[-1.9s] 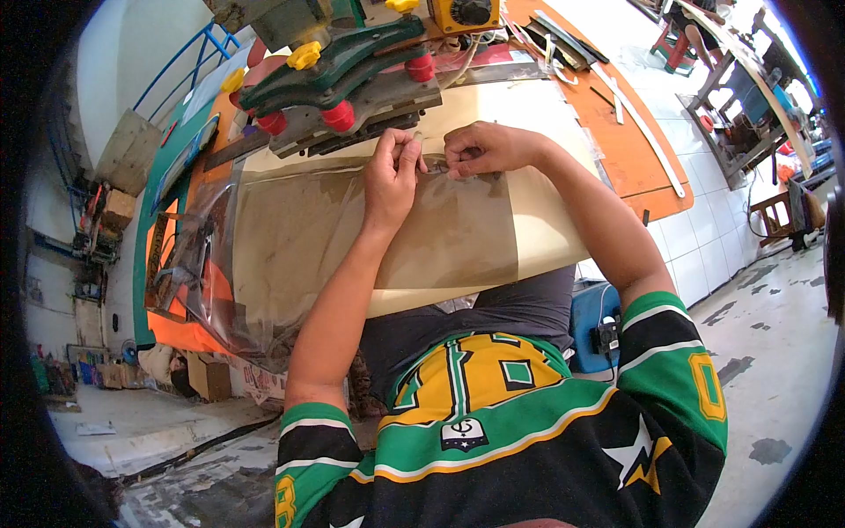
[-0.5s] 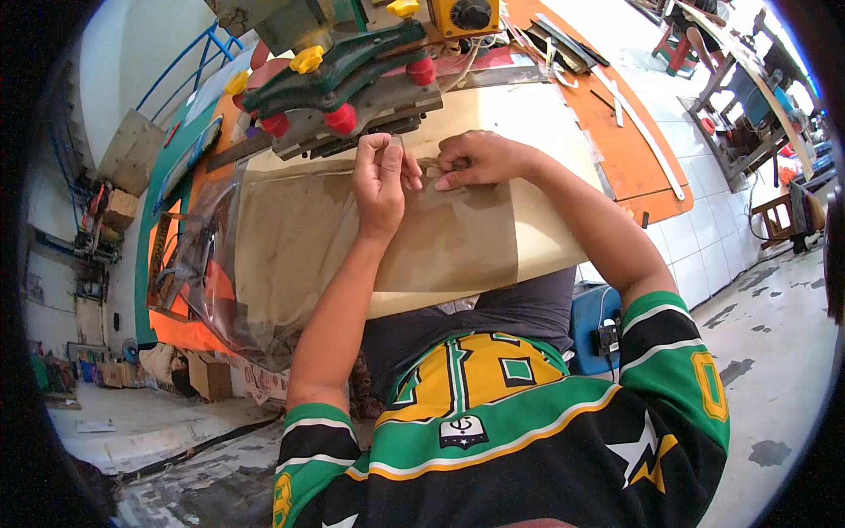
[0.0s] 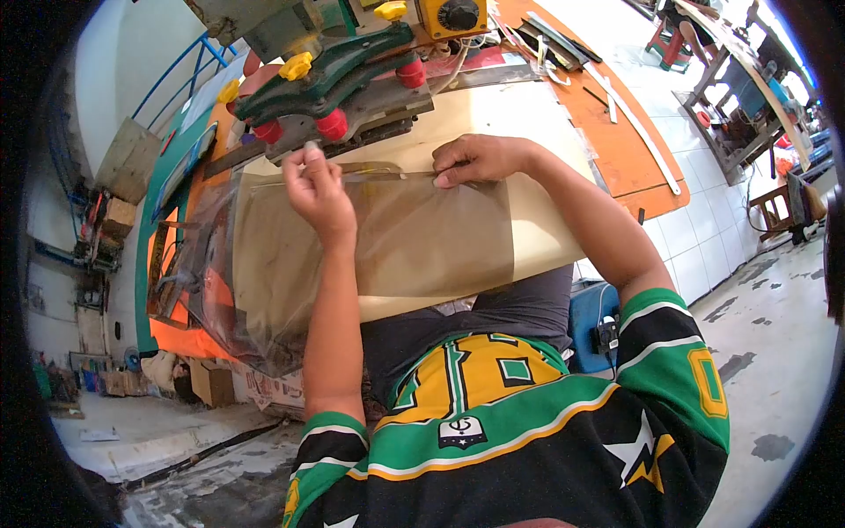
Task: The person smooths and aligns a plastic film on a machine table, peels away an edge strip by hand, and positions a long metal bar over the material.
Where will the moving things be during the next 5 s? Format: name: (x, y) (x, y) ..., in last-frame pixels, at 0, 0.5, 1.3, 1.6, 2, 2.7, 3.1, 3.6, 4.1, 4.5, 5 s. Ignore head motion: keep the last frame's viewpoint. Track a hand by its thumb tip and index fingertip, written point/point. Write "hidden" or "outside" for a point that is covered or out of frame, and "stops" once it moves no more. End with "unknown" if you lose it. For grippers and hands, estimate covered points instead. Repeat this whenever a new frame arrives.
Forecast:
translucent brown plastic film sheet: (363, 238) (358, 240) (361, 243) (365, 246) (373, 253) (348, 256) stops
thin plastic edge strip: (380, 166) (377, 162) (409, 157) (422, 167) (421, 147) (437, 163) (439, 155) (447, 120) (480, 100) (462, 109) (469, 108)
left hand: (318, 147)/(321, 153) (256, 172)/(262, 175) (394, 169)/(395, 170) (407, 165)/(410, 166) (394, 186)/(392, 181) (409, 210)/(418, 183) (410, 209)/(416, 182) (410, 209)/(416, 182) (410, 207)/(409, 185) (407, 209)/(405, 195) (416, 209)/(413, 203)
right hand: (438, 185)/(460, 180) (438, 185)/(463, 178) (430, 185)/(418, 152) (427, 181)/(426, 164) (427, 161)/(446, 158) (444, 144)/(450, 140) (446, 133)/(457, 131) (452, 116)/(461, 113) (477, 88)/(485, 94) (476, 82)/(474, 93) (485, 73)/(485, 94)

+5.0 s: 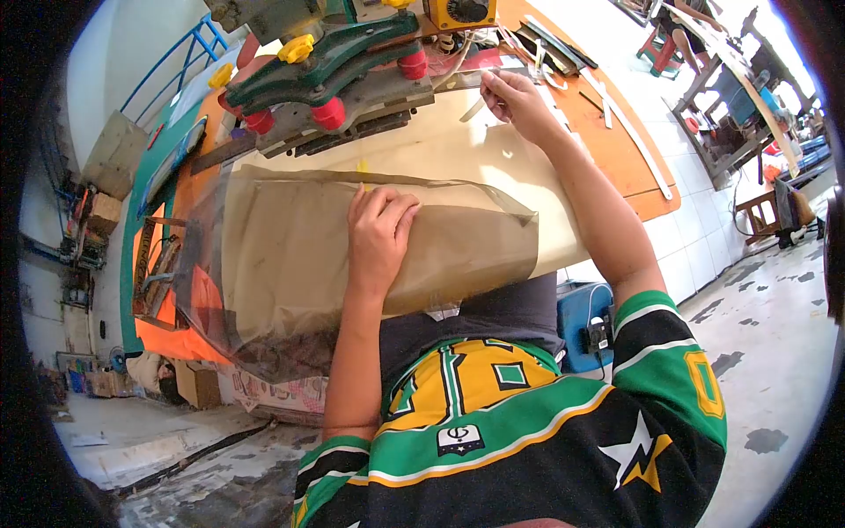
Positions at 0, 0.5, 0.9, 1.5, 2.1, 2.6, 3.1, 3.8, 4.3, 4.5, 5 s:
thin plastic edge strip: (473, 108) (501, 89) (504, 115) (479, 150) stops
left hand: (414, 208)/(410, 202) (415, 208)/(412, 202) (416, 208)/(412, 204) (409, 205)/(405, 198) (397, 199)/(391, 190) (414, 219)/(408, 206) (426, 230)/(425, 211) stops
right hand: (487, 74)/(485, 95) (488, 73)/(490, 94) (481, 80)/(486, 95) (492, 67)/(498, 97) (461, 106)/(476, 114) (433, 199)/(422, 188) (434, 197)/(421, 189) (433, 199)/(420, 187) (428, 201)/(419, 190) (421, 201)/(422, 188) (417, 192)/(424, 179)

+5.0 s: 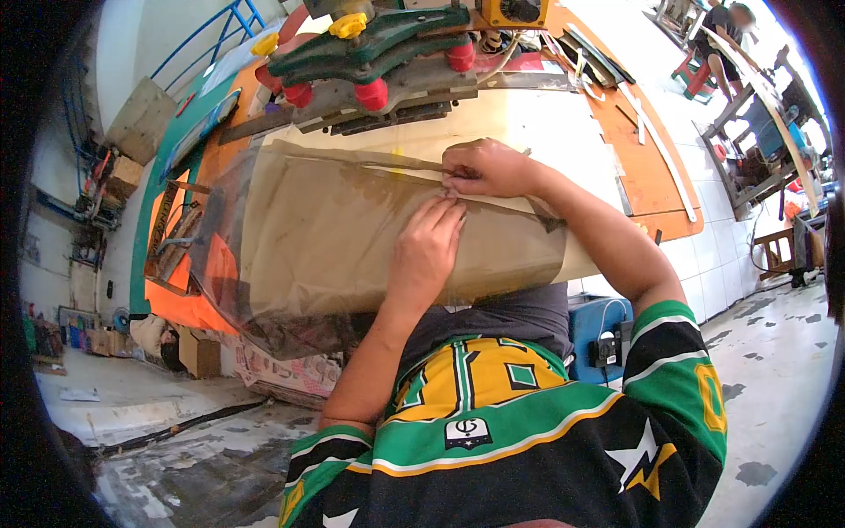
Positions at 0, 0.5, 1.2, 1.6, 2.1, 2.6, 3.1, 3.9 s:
translucent brown plastic film sheet: (378, 235) (400, 238) (405, 238) (407, 236) (414, 238) stops
left hand: (460, 224)/(459, 208) (521, 239)/(511, 208) (548, 252)/(542, 205) (557, 253)/(556, 217) (417, 181)/(418, 168) (418, 183)/(424, 167) (417, 185)/(423, 172) (416, 184)/(418, 171)
right hand: (451, 184)/(459, 172) (478, 176)/(489, 181) (458, 176)/(454, 180) (457, 178)/(449, 161) (446, 174)/(436, 163) (437, 169)/(437, 161) (439, 169)/(435, 165) (454, 178)/(457, 167)

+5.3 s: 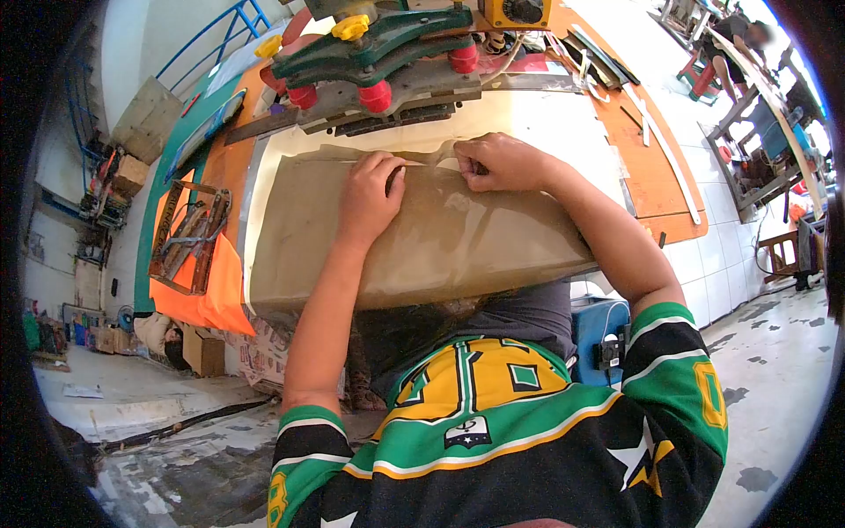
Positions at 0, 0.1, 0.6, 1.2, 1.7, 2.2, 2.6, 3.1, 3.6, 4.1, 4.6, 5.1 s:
left hand: (403, 173)/(401, 163) (403, 173)/(400, 162) (407, 178)/(401, 162) (414, 180)/(409, 164) (421, 182)/(421, 172) (422, 178)/(425, 169) (418, 177)/(421, 168) (418, 177)/(418, 172) stops
right hand: (474, 180)/(474, 170) (473, 180)/(474, 170) (473, 178)/(475, 169) (473, 178)/(474, 169) (471, 178)/(473, 169) (469, 176)/(473, 168) (474, 153)/(483, 149) (555, 79)/(564, 79) (549, 84)/(554, 75) (532, 103)/(537, 84) (526, 101)/(542, 76) (528, 105)/(540, 92)

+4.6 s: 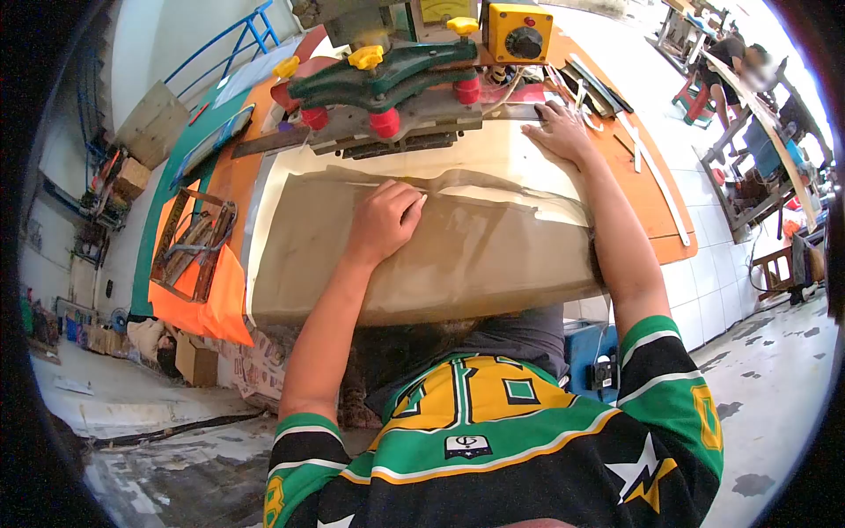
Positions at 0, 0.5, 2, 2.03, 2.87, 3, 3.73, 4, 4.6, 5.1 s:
long flat metal bar: (508, 112) (498, 126) (502, 132) (500, 132) (492, 133) (493, 132) (489, 142) (487, 142) (488, 151) (485, 149)
left hand: (420, 200)/(418, 200) (419, 200)/(417, 200) (420, 201)/(418, 196) (420, 201)/(418, 196) (416, 200)/(411, 203) (415, 201)/(411, 202) (413, 201)/(410, 200) (409, 199)/(405, 198) (405, 195)/(402, 195) (403, 194)/(398, 196)
right hand: (524, 130)/(540, 106) (526, 134)/(538, 121) (546, 109)/(558, 104) (549, 109)/(560, 103) (532, 135)/(536, 115) (527, 139)/(529, 119) (525, 155)/(530, 130) (524, 158)/(532, 134) (523, 166)/(534, 144) (522, 165)/(531, 143)

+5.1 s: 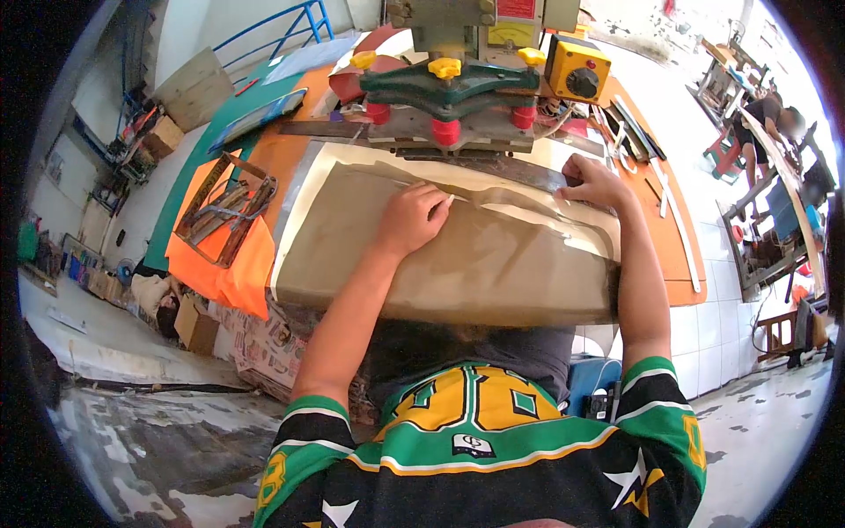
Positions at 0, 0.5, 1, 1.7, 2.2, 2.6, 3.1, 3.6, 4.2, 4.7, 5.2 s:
long flat metal bar: (528, 173) (540, 155) (544, 150) (545, 150) (547, 151) (547, 151) (543, 157) (544, 160) (544, 157) (553, 145) (560, 139)
left hand: (449, 201)/(444, 202) (412, 179)/(412, 180) (328, 145)/(338, 141) (339, 125)/(338, 127) (362, 144)/(357, 128) stops
right hand: (559, 194)/(569, 175) (565, 168)/(572, 146) (571, 164)/(575, 154) (574, 163)/(576, 155) (574, 160)/(577, 153) (569, 163)/(575, 148) (560, 171)/(574, 153) (560, 176)/(575, 155) (555, 179)/(568, 147) (564, 162)/(580, 135) (575, 158)/(589, 130)

